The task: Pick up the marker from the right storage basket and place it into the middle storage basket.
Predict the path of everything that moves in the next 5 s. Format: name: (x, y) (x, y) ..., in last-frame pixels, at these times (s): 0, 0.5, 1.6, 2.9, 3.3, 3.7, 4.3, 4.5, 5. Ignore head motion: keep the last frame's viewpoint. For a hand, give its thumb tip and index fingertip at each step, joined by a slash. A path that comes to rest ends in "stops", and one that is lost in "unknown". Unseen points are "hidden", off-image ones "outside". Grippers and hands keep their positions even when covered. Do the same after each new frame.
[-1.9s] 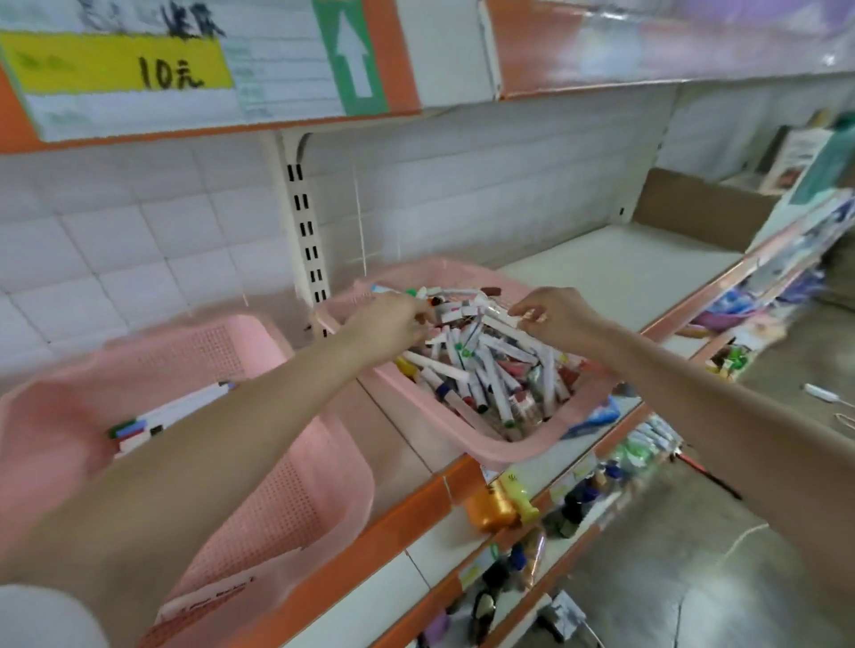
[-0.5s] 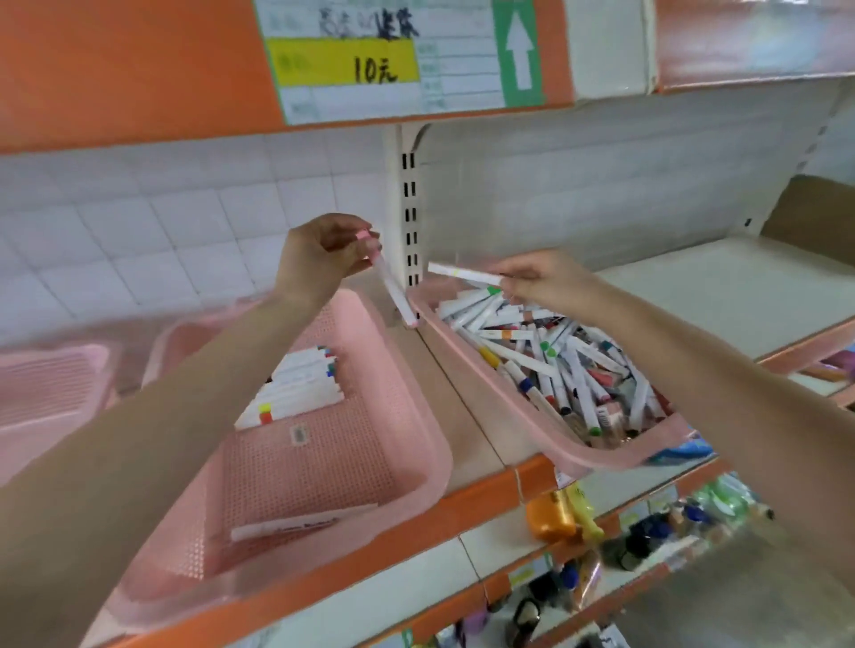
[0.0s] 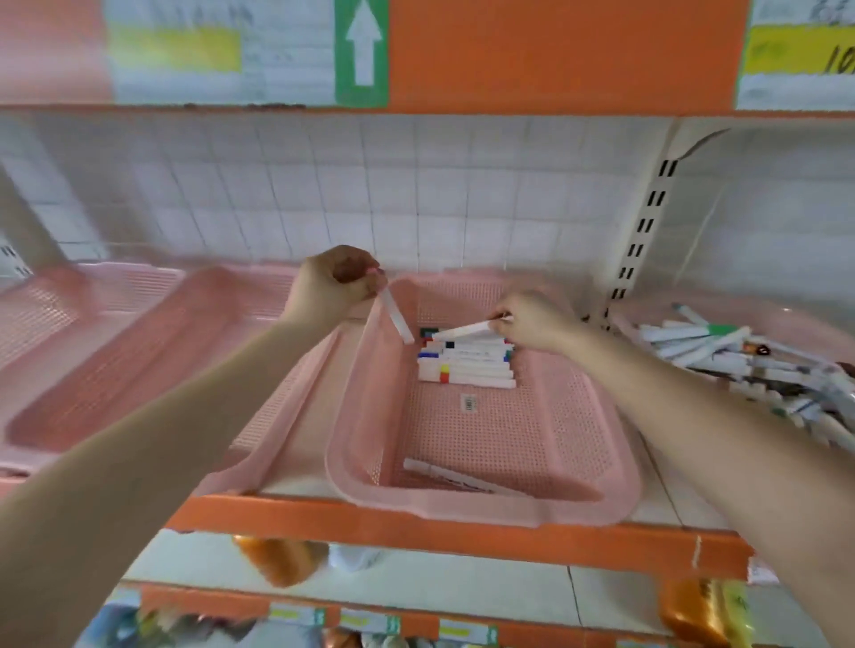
white marker with pink cap: (393, 309) (416, 306) (465, 354) stops
white marker with brown band: hidden hidden hidden (772, 373) (738, 371) (824, 330) (569, 299) (519, 312) (471, 330)
white marker with black end and lettering: hidden hidden hidden hidden hidden hidden (477, 278) (422, 294) (401, 306)
left hand: (379, 287)/(376, 272) (404, 281)/(399, 272) (431, 339)/(435, 339) (687, 336)/(682, 337) (660, 328)/(681, 316) (657, 325)/(681, 301) (451, 290)/(454, 277) (387, 311)/(400, 293) (369, 324)/(384, 306)
right hand: (491, 324)/(486, 326) (432, 328)/(428, 303) (521, 318)/(512, 305) (809, 386)/(794, 363) (777, 383)/(767, 368) (824, 329)/(811, 329) (561, 244)/(545, 251) (492, 289)/(468, 280) (481, 334)/(465, 331)

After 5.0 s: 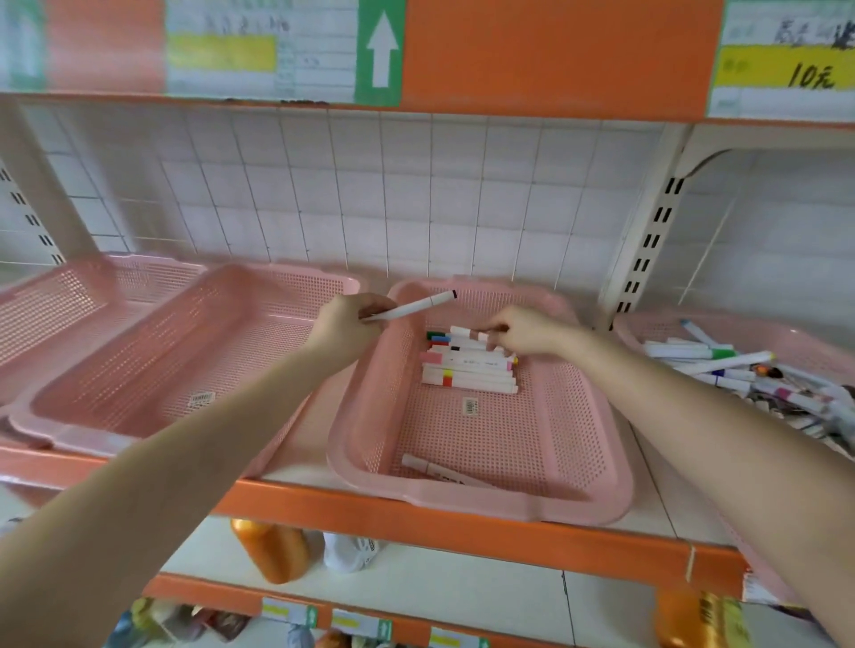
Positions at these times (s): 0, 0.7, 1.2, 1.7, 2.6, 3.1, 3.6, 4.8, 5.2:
white marker with brown band: (478, 335) (464, 333) (461, 345) (466, 347) (466, 347) (466, 347) (466, 347) hidden hidden
white marker with black end and lettering: (412, 307) (415, 309) (421, 315) (425, 301) (516, 302) (495, 427) (460, 456) stops
left hand: (379, 322)/(395, 307) (376, 320)/(397, 306) (383, 327)/(404, 312) (394, 310)/(411, 294) (488, 344)/(483, 322) (447, 406)/(452, 402) (443, 459)/(439, 442) (750, 407)/(754, 410) (740, 417)/(751, 427)
right hand: (488, 339)/(472, 336) (490, 337)/(463, 325) (476, 348)/(466, 335) (463, 289)/(450, 292) (519, 293)/(498, 291) (481, 421)/(474, 418) (485, 492)/(472, 450) (848, 424)/(831, 415) outside/(843, 476)

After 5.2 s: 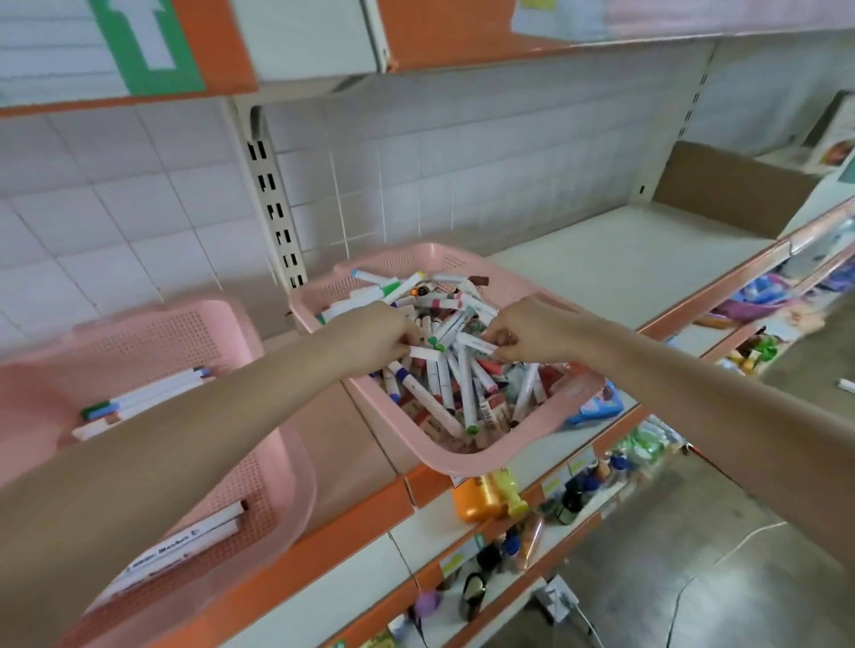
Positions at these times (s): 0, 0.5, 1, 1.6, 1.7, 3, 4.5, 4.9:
white marker with white cap: (421, 353) (399, 277) (129, 383) (1, 506) outside outside (108, 397) (144, 407)
white marker with dark band: (481, 345) (442, 279) (250, 329) (144, 402) (146, 396) (130, 400) stops
left hand: (406, 345)/(419, 347) (396, 286)/(401, 272) (139, 365)/(140, 348) outside/(4, 472) outside outside (22, 427)/(35, 411) (72, 418)/(82, 413)
right hand: (492, 358)/(483, 350) (447, 299)/(439, 291) (249, 331)/(236, 327) (160, 402)/(147, 400) (149, 393)/(152, 388) (83, 386)/(66, 388) (181, 354)/(174, 358) (202, 353)/(193, 355)

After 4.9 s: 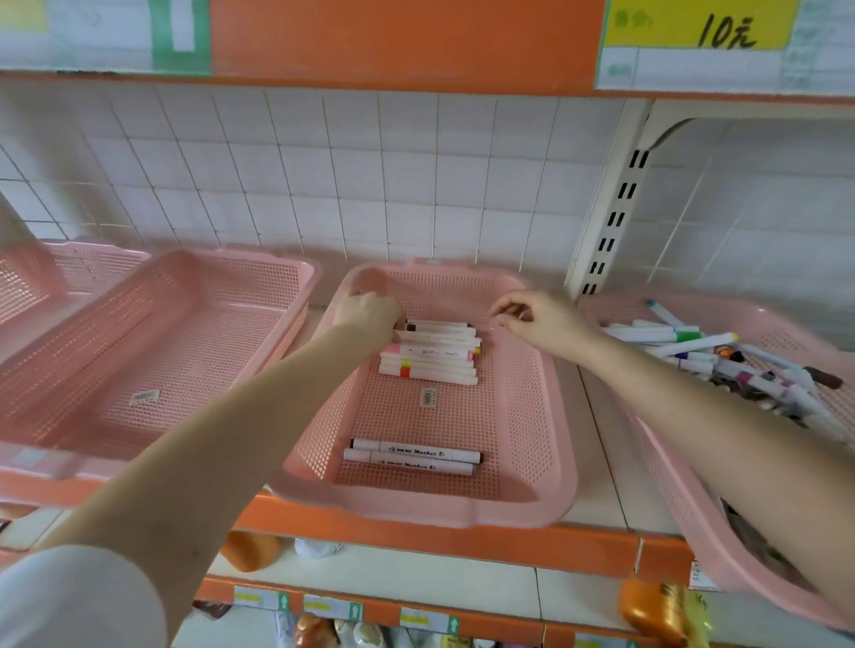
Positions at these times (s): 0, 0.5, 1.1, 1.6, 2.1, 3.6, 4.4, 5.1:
white marker with green cap: (655, 334) (655, 334) (655, 334) (655, 334) (656, 340) (334, 307) (324, 310) (417, 295)
white marker with yellow end: (692, 345) (692, 345) (692, 345) (718, 349) (747, 338) (446, 317) (440, 346) hidden
left hand: (396, 322)/(399, 321) (478, 284)/(481, 283) (615, 325)/(661, 299) (619, 331)/(637, 313) (615, 324)/(621, 312) (300, 335)/(305, 319) (289, 341)/(300, 324) (385, 339)/(382, 313)
right hand: (497, 318)/(488, 316) (572, 292)/(559, 282) (705, 368)/(695, 349) (697, 364)/(692, 339) (730, 350)/(720, 338) (453, 307)/(454, 305) (439, 352)/(444, 345) (401, 314)/(397, 312)

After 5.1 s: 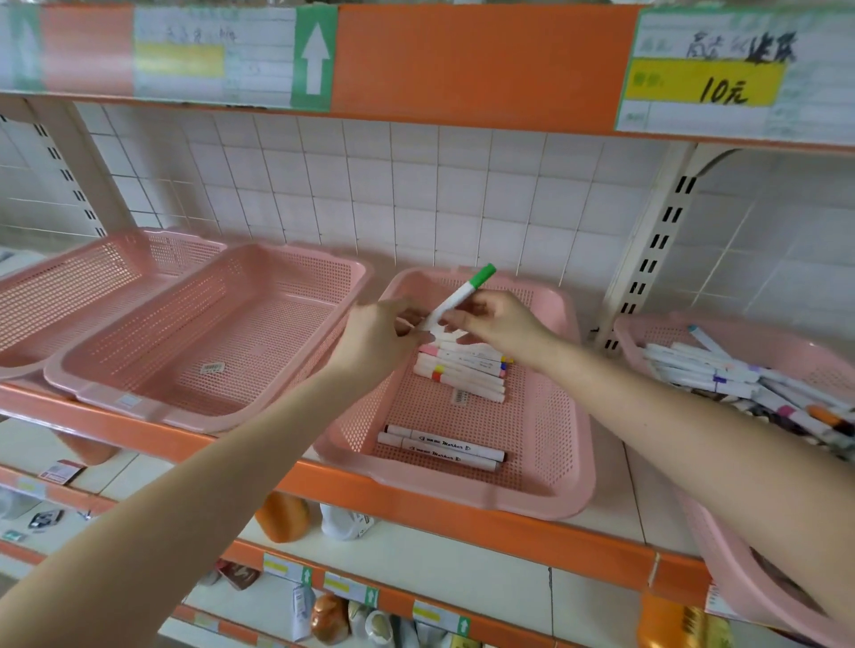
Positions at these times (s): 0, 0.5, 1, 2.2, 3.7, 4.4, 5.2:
white marker with green cap: (458, 297) (499, 305) (455, 323) (462, 365) stops
white marker with yellow cap: hidden hidden hidden hidden (670, 419) (635, 315) (415, 338)
white marker with orange band: hidden hidden hidden hidden (775, 373) (776, 336) (517, 335)
left hand: (425, 336)/(424, 312) (429, 319)/(430, 306) (427, 321)/(432, 309) (494, 300)/(501, 286) (669, 406)/(677, 415) (633, 315)/(634, 309) (417, 337)/(418, 325)
right hand: (442, 313)/(438, 312) (496, 313)/(472, 309) (488, 330)/(474, 325) (557, 293)/(545, 300) (820, 362)/(807, 369) (839, 310)/(811, 310) (491, 303)/(473, 304)

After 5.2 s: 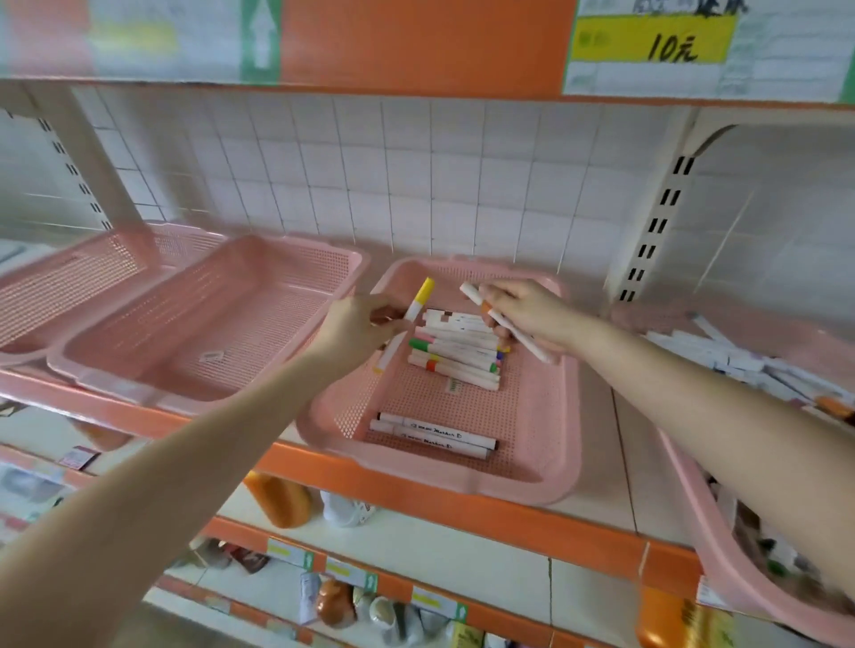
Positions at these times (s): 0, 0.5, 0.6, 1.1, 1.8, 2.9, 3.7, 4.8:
white marker with yellow cap: (403, 326) (401, 322) (402, 323) (401, 330) (466, 290) (446, 405) (465, 331) hidden
white marker with orange band: (506, 322) (468, 317) (459, 318) (463, 332) (463, 332) hidden hidden hidden
left hand: (406, 325)/(408, 313) (403, 319)/(407, 311) (403, 320)/(405, 310) (406, 327)/(408, 314) (431, 329)/(431, 316) (412, 388)/(416, 388) (417, 326)/(422, 329) (715, 382)/(721, 365)
right hand: (480, 290)/(463, 292) (471, 326)/(453, 315) (464, 321)/(457, 312) (439, 306)/(431, 303) (494, 269)/(488, 258) (475, 415)/(451, 397) (527, 323)/(535, 349) (843, 422)/(842, 405)

